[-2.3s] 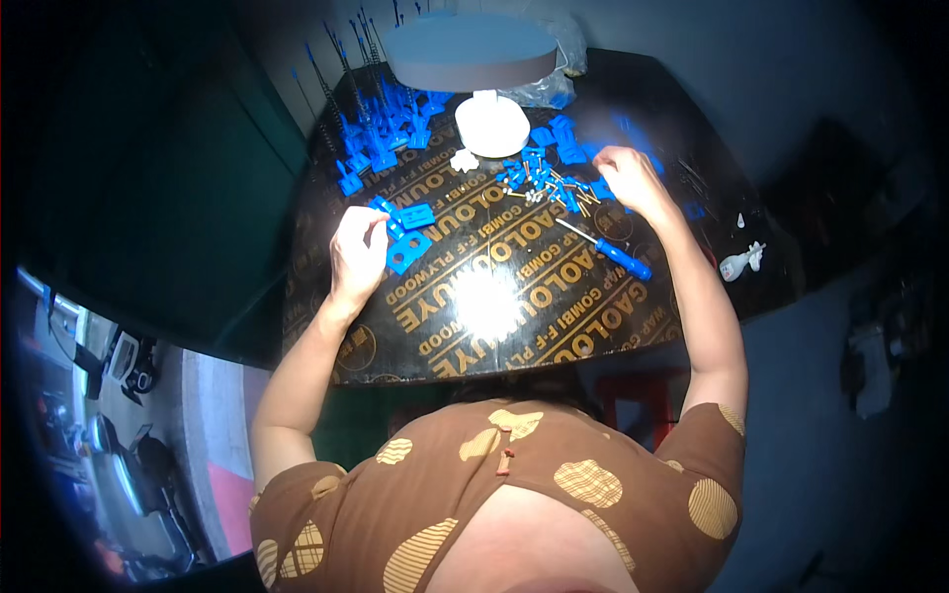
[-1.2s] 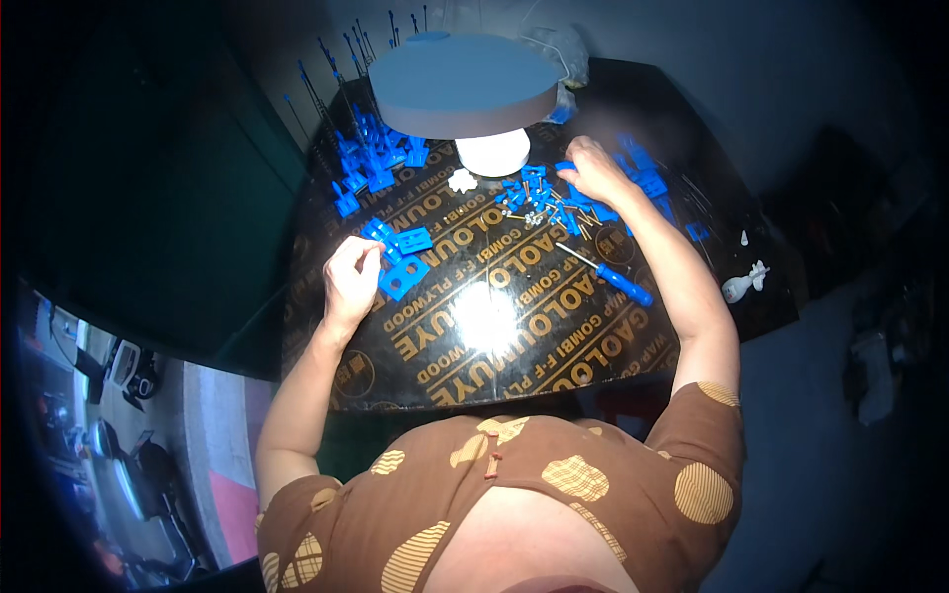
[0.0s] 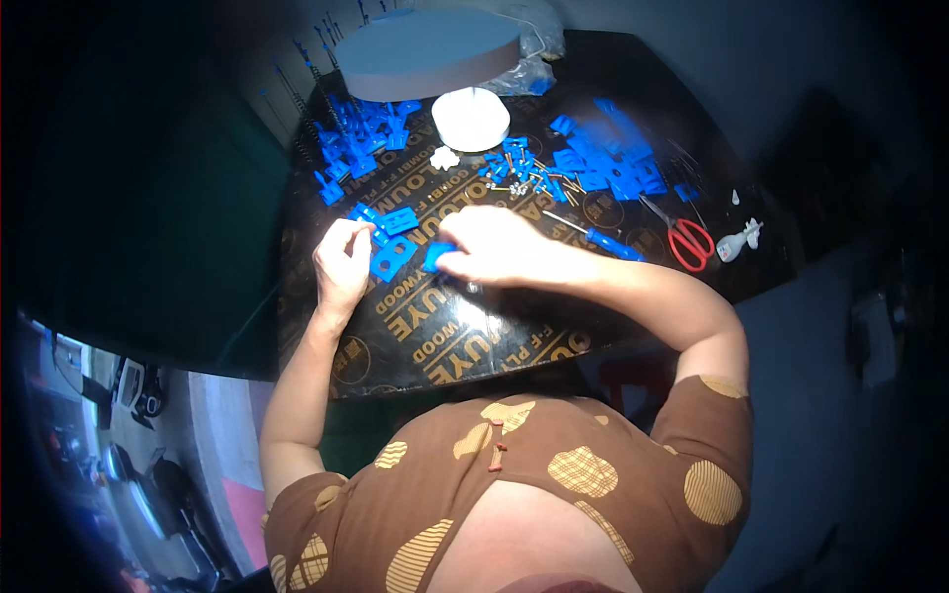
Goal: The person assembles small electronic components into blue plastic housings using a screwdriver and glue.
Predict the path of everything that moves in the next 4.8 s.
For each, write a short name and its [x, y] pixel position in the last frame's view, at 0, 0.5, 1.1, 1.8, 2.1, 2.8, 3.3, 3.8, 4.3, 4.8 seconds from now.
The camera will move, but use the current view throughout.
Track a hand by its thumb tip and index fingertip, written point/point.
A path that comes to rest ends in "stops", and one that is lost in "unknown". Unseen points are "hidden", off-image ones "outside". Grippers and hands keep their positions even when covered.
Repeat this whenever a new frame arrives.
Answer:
blue plastic housing with ribs: [437, 258] [392, 298] stops
left hand: [365, 231]/[369, 229] [375, 236]/[375, 225] [526, 176]/[525, 144] [547, 183]/[547, 157] [552, 192]/[552, 162] [553, 191]/[557, 161] [504, 178]/[510, 162] [441, 222]/[450, 195] [369, 272]/[369, 242] [357, 307]/[357, 281]
right hand: [440, 258]/[457, 245] [438, 262]/[446, 253] [578, 159]/[569, 148] [566, 155]/[557, 139] [565, 154]/[565, 132] [585, 150]/[586, 127] [582, 172]/[578, 173] [819, 496]/[881, 472] unknown

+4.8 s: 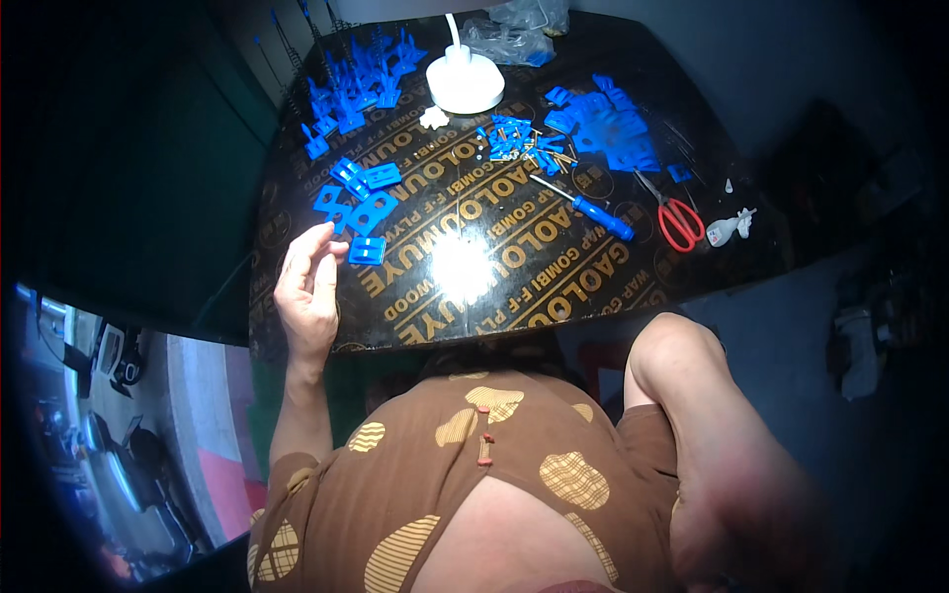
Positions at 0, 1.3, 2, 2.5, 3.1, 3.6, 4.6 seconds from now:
left hand: [331, 256]/[333, 228] [305, 304]/[312, 286] [304, 310]/[314, 294] unknown

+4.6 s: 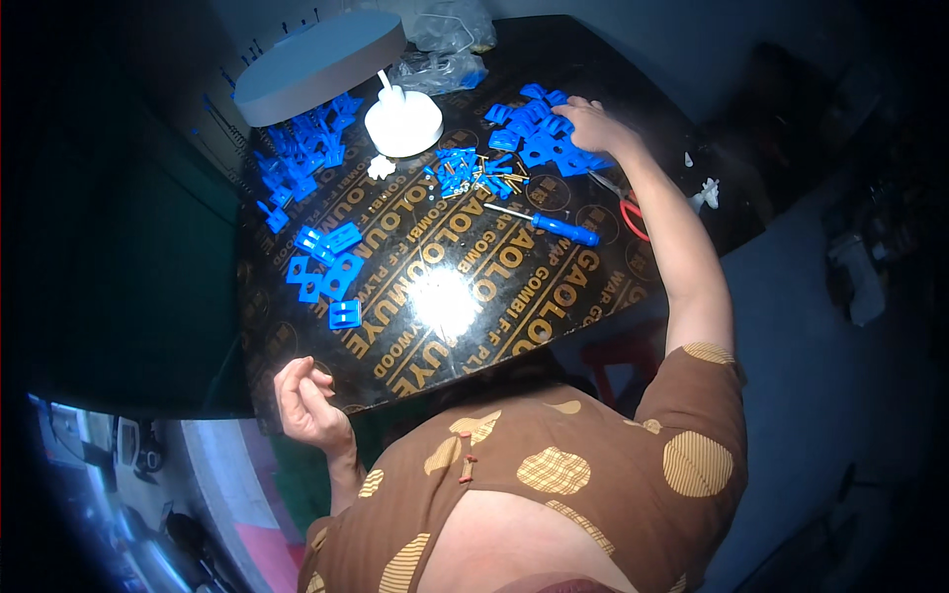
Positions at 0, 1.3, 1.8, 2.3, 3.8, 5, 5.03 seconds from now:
left hand: [302, 377]/[310, 361] [302, 377]/[311, 362] [303, 377]/[311, 362] [303, 377]/[311, 361] [302, 376]/[311, 362] [298, 341]/[304, 325] [298, 332]/[305, 316]
right hand: [581, 129]/[557, 108] [571, 121]/[560, 115] [516, 144]/[504, 124] [566, 114]/[557, 101] [545, 162]/[538, 152] [435, 350]/[430, 338] [424, 364]/[419, 356]

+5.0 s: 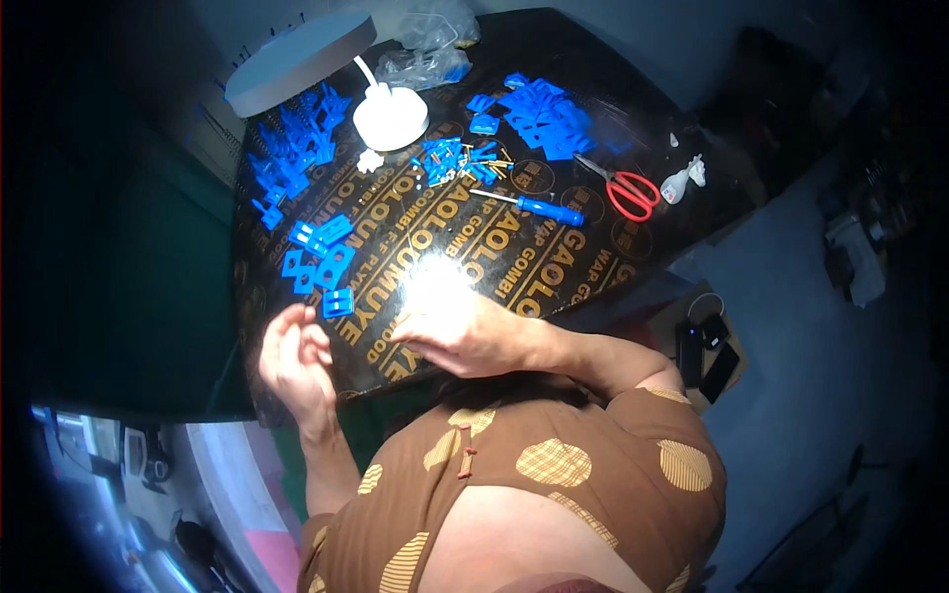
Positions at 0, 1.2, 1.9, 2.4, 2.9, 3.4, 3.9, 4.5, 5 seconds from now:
blue plastic housing with round hole: [340, 256] [340, 256] [340, 256] [340, 256] [340, 256] [340, 256] [340, 256] [383, 273] [428, 351]
left hand: [292, 325]/[298, 309] [392, 126]/[400, 124] [308, 167]/[322, 168] [296, 248]/[295, 242] [335, 243]/[332, 219] [338, 241]/[335, 218] [326, 266]/[324, 260] [389, 310]/[396, 281] [422, 376]/[426, 360]
right hand: [412, 347]/[407, 339] [392, 348]/[360, 340] [452, 293]/[431, 279] [575, 204]/[569, 183] stops

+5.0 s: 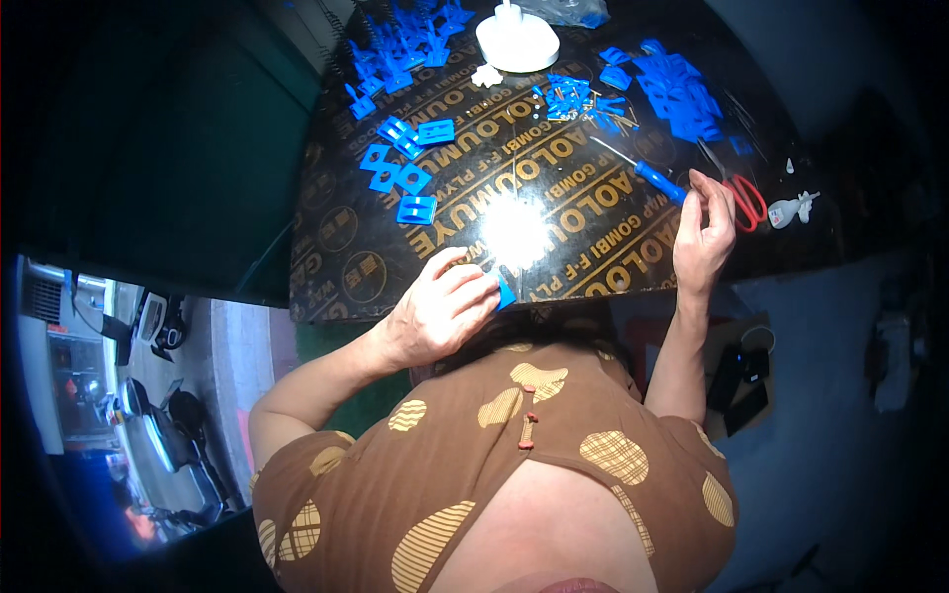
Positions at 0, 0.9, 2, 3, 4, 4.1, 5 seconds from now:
blue plastic housing with round hole: [503, 289] [505, 135] [490, 139] [484, 134] [486, 136] [486, 135] [492, 146]
small white glue bottle: [786, 212] [786, 212] [786, 212] [789, 199] [547, 101] [551, 97] [573, 106]
left hand: [484, 312]/[496, 297] [482, 122]/[497, 123] [479, 133]/[504, 134] [469, 126]/[504, 134] [458, 131]/[504, 131] [456, 135]/[504, 132] [455, 142]/[516, 138]
right hand: [695, 193]/[693, 175] [523, 136]/[521, 158] [567, 176]/[565, 159] [783, 199]/[790, 199] [563, 110]/[551, 111] [574, 107]/[559, 102] [607, 96]/[584, 102]

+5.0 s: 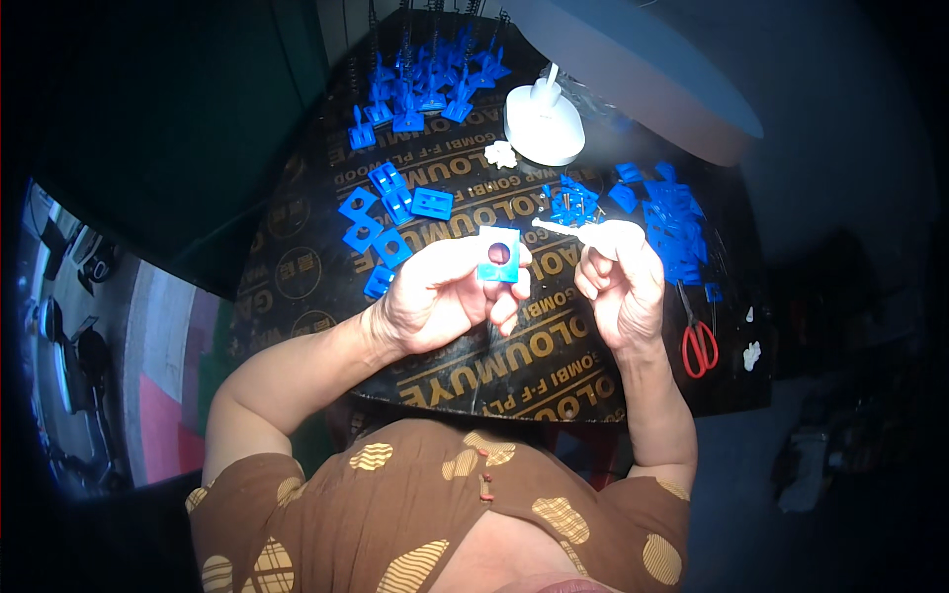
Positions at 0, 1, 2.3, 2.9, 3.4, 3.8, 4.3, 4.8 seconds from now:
blue plastic housing with round hole: [498, 255] [504, 260] [503, 259] [504, 260] [505, 262] [510, 270] [513, 273] [508, 263]
small white glue bottle: [590, 234] [591, 248] [587, 253] [586, 254] [588, 247] [579, 251] [573, 256] [581, 252]
left hand: [465, 243]/[526, 256] [475, 247]/[525, 264] [479, 246]/[524, 266] [479, 246]/[527, 268] [480, 249]/[529, 270] [485, 254]/[530, 276] [486, 257]/[533, 279] [485, 249]/[534, 271]
right hand: [628, 238]/[602, 234] [624, 256]/[615, 247] [623, 261]/[610, 249] [621, 264]/[610, 250] [620, 255]/[612, 246] [612, 256]/[603, 249] [605, 257]/[595, 251] [618, 255]/[602, 247]

